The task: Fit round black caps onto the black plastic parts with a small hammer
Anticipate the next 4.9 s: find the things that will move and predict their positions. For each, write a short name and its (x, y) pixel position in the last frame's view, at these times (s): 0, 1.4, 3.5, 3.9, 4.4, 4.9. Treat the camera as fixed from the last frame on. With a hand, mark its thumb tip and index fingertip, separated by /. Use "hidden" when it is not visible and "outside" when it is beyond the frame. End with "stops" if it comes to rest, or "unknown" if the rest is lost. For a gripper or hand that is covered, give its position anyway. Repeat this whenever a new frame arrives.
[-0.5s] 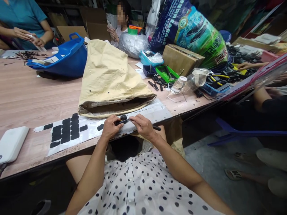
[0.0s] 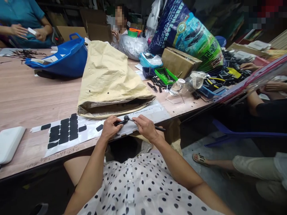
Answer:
small hammer with black handle: (143, 124) (147, 114) stops
long black plastic part: hidden hidden hidden hidden (116, 112) (122, 122)
left hand: (122, 124)/(122, 122) (126, 155)/(129, 150) (121, 107)/(118, 103) (109, 108)/(107, 110) (117, 113)/(118, 111) (122, 124)/(122, 121)
right hand: (135, 120)/(130, 118) (139, 113)/(136, 111) stops

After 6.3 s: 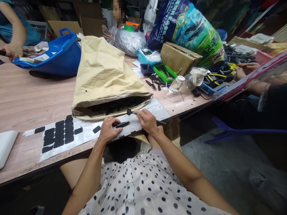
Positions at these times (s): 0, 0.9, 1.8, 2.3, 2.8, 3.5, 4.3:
small hammer with black handle: (145, 118) (147, 115) (147, 115) (147, 115) (148, 115) (148, 116) (137, 124)
long black plastic part: (121, 125) (130, 145) hidden hidden hidden hidden hidden
left hand: (120, 127)/(120, 124) (132, 145)/(132, 144) (112, 107)/(111, 103) (118, 122)/(119, 121) stops
right hand: (138, 115)/(133, 110) (139, 114)/(136, 112) (138, 114)/(136, 112) (138, 113)/(136, 112) (139, 114)/(136, 112) (140, 114)/(137, 112) (129, 121)/(123, 117)

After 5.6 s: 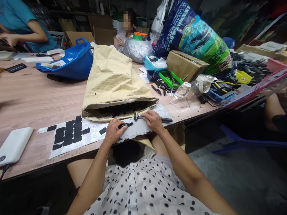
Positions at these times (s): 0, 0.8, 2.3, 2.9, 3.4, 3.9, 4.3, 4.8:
small hammer with black handle: (152, 118) (151, 118) (146, 124) (145, 127) (149, 120) stops
left hand: (125, 125)/(125, 124) (134, 153)/(138, 150) (125, 127)/(126, 124) (125, 127)/(126, 124) (126, 127)/(126, 124) (127, 131)/(129, 129) (130, 152)/(133, 150) (124, 121)/(126, 122)
right hand: (143, 116)/(140, 115) (143, 117)/(140, 116) (138, 120)/(133, 118) (137, 124)/(131, 121) (140, 117)/(137, 116) stops

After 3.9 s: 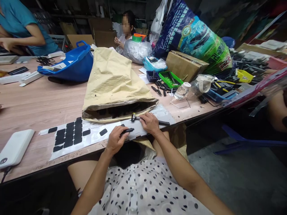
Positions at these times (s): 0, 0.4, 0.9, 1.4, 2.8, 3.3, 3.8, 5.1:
small hammer with black handle: (149, 121) (149, 120) (149, 121) (149, 121) (141, 129) (146, 126) (149, 119) (146, 125)
left hand: (127, 132)/(129, 130) (131, 153)/(133, 151) (124, 122)/(126, 123) (114, 113)/(113, 112) (123, 126)/(125, 127) (123, 126)/(124, 124) stops
right hand: (140, 119)/(138, 117) (140, 119)/(138, 117) (140, 119)/(138, 117) (140, 119)/(138, 117) (133, 127)/(125, 124) (138, 122)/(132, 118) (140, 117)/(137, 115) (138, 123)/(131, 118)

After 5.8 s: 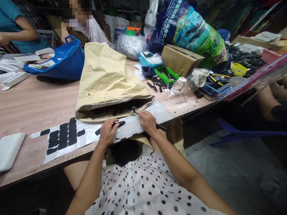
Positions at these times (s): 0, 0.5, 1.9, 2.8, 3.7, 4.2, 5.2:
small hammer with black handle: (148, 119) (147, 119) (146, 118) (145, 118) (146, 118) (140, 127) (148, 116)
long black plastic part: (118, 124) (118, 123) (122, 129) hidden hidden hidden hidden
left hand: (117, 123)/(119, 121) (119, 124)/(120, 121) (122, 130)/(124, 128) (115, 111)/(115, 110) (121, 127)/(122, 125) stops
right hand: (140, 115)/(134, 111) (140, 115)/(134, 111) (137, 116)/(133, 114) (137, 117)/(133, 114) (137, 116)/(134, 114) (130, 125)/(123, 119) (138, 115)/(134, 112)

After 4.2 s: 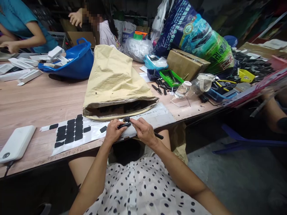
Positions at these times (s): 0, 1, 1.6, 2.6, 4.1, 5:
small hammer with black handle: (143, 128) (151, 118) (149, 117) (149, 118) (145, 124) (145, 126)
long black plastic part: (123, 125) (124, 126) (136, 147) hidden hidden hidden
left hand: (125, 127)/(125, 125) (125, 127)/(125, 125) (137, 147)/(139, 146) unknown
right hand: (133, 125)/(127, 119) (141, 116)/(137, 113) (140, 117)/(137, 114) (139, 117)/(137, 115) (135, 120)/(130, 116) (135, 122)/(128, 118)

